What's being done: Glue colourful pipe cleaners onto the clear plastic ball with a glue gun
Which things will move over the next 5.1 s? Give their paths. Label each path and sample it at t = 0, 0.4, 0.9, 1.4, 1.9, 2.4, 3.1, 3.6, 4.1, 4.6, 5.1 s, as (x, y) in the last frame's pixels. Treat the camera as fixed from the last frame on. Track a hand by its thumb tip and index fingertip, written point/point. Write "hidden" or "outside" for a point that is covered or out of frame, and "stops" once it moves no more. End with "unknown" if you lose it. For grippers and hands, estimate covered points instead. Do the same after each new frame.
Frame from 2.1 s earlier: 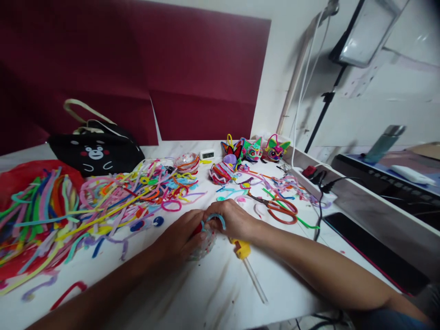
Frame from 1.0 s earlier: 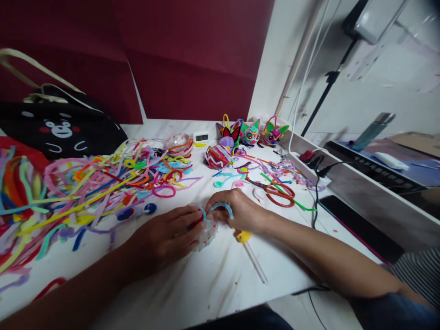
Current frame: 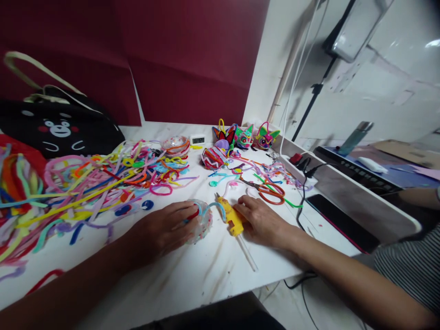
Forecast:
yellow glue gun: (232, 217) (235, 212) (234, 212) (235, 212) (237, 215) (236, 216) (230, 212) (228, 212) (227, 210) (227, 210) (229, 214)
light blue pipe cleaner: (214, 204) (212, 206) (211, 210) (211, 213) (210, 214) (210, 212) stops
right hand: (243, 225)/(233, 213) (238, 217)/(232, 211) (234, 224)/(227, 216) (234, 224)/(227, 216) (237, 223)/(229, 220) (236, 224)/(229, 219) (232, 218)/(225, 213) (233, 219)/(224, 213) (231, 217)/(223, 211) (230, 221)/(223, 213) (233, 222)/(224, 215)

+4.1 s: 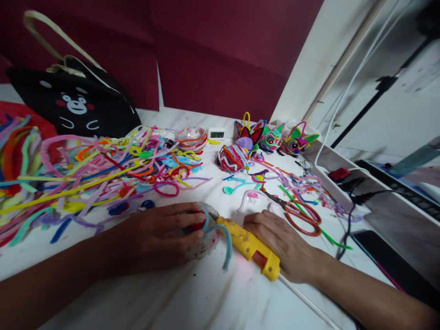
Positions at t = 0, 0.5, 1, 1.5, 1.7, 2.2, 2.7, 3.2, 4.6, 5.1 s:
yellow glue gun: (249, 245) (249, 246) (251, 254) (250, 253) (250, 251) (247, 243) (250, 252) (251, 259) (245, 252) (245, 255)
right hand: (251, 251)/(239, 237) (249, 256)/(239, 239) (253, 262)/(240, 242) (250, 262)/(240, 242) (253, 259)/(241, 241) (250, 250)/(239, 237) (254, 265)/(242, 245) (253, 270)/(240, 249) (243, 264)/(238, 247) (245, 267)/(238, 248)

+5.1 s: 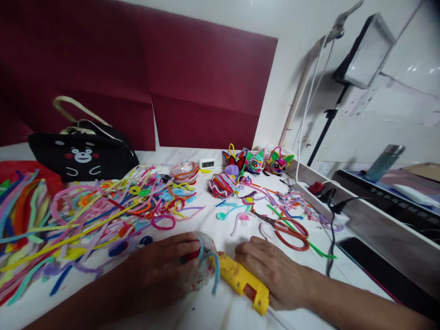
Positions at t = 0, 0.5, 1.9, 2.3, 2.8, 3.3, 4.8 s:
yellow glue gun: (241, 279) (242, 282) (241, 266) (242, 271) (238, 263) (244, 275) (242, 271)
right hand: (240, 290)/(234, 273) (242, 294)/(236, 277) (241, 275)/(235, 263) (243, 279)/(236, 267) (238, 271)/(235, 261) (244, 281)/(237, 269) (246, 277)/(237, 265)

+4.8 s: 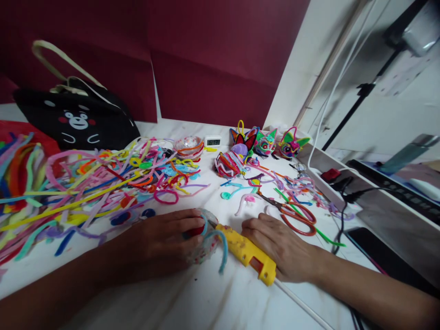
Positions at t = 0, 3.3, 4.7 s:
yellow glue gun: (247, 250) (259, 263) (259, 263)
clear plastic ball: (204, 237) (201, 239) (194, 236)
light blue pipe cleaner: (217, 232) (217, 209) (207, 216)
left hand: (184, 258)/(201, 246) (187, 254)/(204, 248) (185, 254)/(198, 208)
right hand: (252, 258)/(241, 244) (212, 218)/(208, 217) (206, 226)/(206, 222)

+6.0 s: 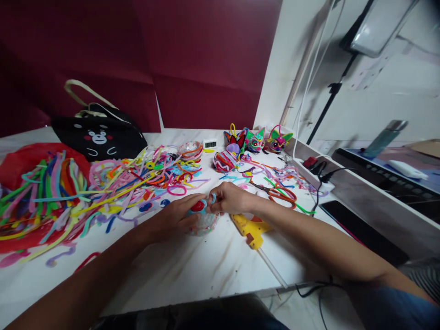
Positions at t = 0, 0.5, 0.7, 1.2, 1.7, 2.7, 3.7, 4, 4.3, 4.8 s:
yellow glue gun: (250, 229) (250, 229) (250, 229) (250, 229) (249, 228) (240, 217) (239, 221) (236, 218) (238, 220) (239, 223)
left hand: (200, 214)/(207, 199) (200, 213)/(208, 198) (199, 214)/(208, 198) (194, 217)/(205, 215) (193, 218)/(204, 215) (191, 217)/(203, 216) (195, 220)/(204, 215) stops
right hand: (207, 211)/(210, 211) (205, 217)/(213, 209) (204, 216)/(215, 209) (206, 213)/(216, 208) (259, 230)/(247, 220) (239, 221)/(235, 214) (239, 224)/(232, 217) (236, 222)/(230, 215) (238, 224)/(232, 218) (239, 226)/(233, 220)

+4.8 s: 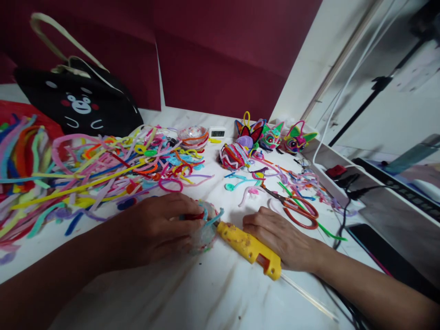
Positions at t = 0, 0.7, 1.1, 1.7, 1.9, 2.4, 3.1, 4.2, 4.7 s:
yellow glue gun: (250, 247) (245, 240) (243, 236) (247, 244) (247, 246) (249, 250) (250, 256) stops
right hand: (251, 252)/(241, 238) (247, 250)/(237, 233) (245, 245)/(236, 231) (249, 258)/(238, 236) (249, 260)/(239, 237) (249, 253)/(239, 240) (250, 270)/(237, 244) (250, 260)/(239, 243) (250, 261)/(240, 243)

